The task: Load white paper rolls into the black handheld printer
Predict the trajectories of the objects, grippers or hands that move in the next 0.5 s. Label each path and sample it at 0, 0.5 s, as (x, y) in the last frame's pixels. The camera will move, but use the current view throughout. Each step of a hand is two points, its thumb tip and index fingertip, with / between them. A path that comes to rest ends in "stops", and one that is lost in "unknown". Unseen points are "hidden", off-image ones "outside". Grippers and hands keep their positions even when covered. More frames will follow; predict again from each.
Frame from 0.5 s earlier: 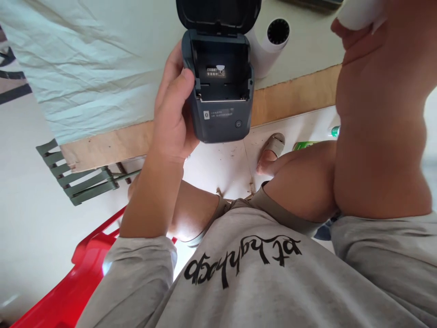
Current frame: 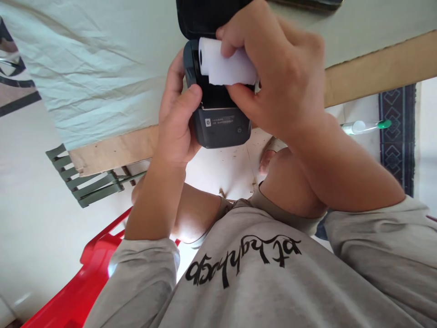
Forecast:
white paper roll with small core: (227, 63) (215, 97)
left hand: (197, 82)/(199, 46) (210, 104)/(192, 47)
right hand: (249, 82)/(225, 57) (234, 122)/(231, 117)

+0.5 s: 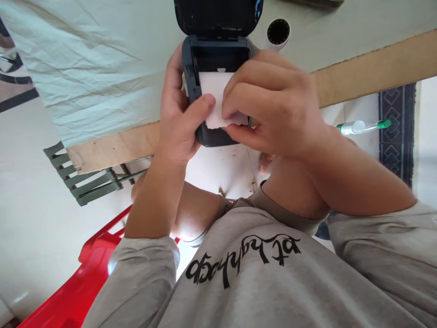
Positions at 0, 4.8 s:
white paper roll with small core: (217, 93) (337, 27)
left hand: (212, 100)/(194, 42) (168, 60)/(217, 56)
right hand: (236, 119)/(232, 114) (317, 65)/outside

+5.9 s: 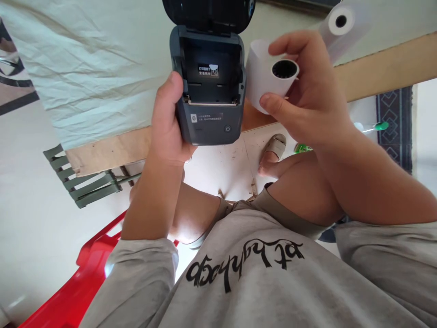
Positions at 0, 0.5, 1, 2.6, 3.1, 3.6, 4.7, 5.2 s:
black handheld printer: hidden hidden (210, 87) hidden (211, 85) (213, 84) (214, 92) (209, 97)
white paper roll with wide black core: hidden (273, 80) (271, 85) (211, 95) (217, 99) (216, 106) (214, 122) (216, 118)

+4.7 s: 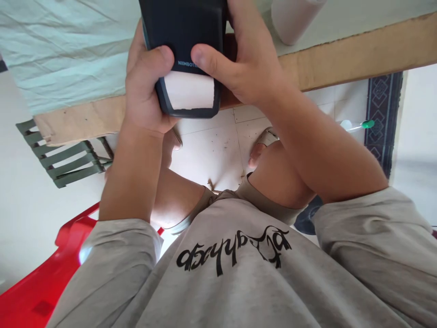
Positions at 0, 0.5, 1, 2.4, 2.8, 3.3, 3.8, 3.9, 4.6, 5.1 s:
black handheld printer: (186, 53) (187, 65) (190, 62) (173, 25) (174, 38) (182, 39) stops
white paper roll with small core: (295, 18) (295, 18) (295, 18) (295, 18) (295, 18) (295, 18) (295, 18) (295, 18) outside (288, 2)
white paper roll with wide black core: (189, 91) (192, 88) (195, 86) (184, 52) (191, 63) hidden outside outside outside outside
right hand: (197, 55)/outside (182, 42)/(196, 10) (194, 42)/outside unknown

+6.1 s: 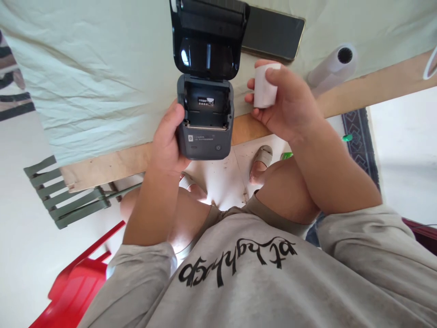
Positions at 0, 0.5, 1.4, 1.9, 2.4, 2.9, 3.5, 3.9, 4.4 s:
white paper roll with small core: (266, 86) (250, 90) (219, 99) (207, 119) (214, 123) (215, 145) (212, 143) stops
black smartphone: (272, 34) (272, 34) (272, 34) (272, 34) (272, 34) (272, 34) (252, 29) (249, 44) (256, 45)
left hand: (182, 99)/(199, 101) (184, 102)/(201, 98) (188, 102)/(202, 96) (207, 126)/(191, 89) (212, 136)/(196, 86) (203, 123)/(194, 90) (205, 122)/(191, 90) stops

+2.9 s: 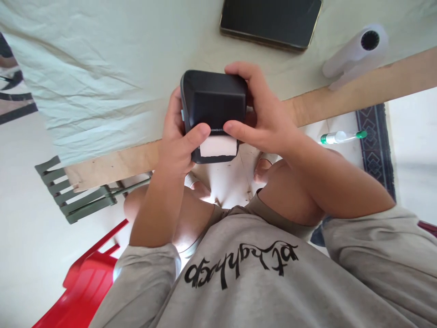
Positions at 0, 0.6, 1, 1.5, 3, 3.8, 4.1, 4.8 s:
black smartphone: (270, 20) (260, 14) (257, 32) (265, 32) (269, 36) (270, 36) (267, 30) (264, 23)
right hand: (224, 128)/(224, 73) (264, 52)/outside (257, 73)/(274, 10) (269, 50)/(290, 7) (289, 57)/(287, 20) (284, 55)/(289, 21) (262, 70)/(285, 15) (263, 67)/(280, 1)

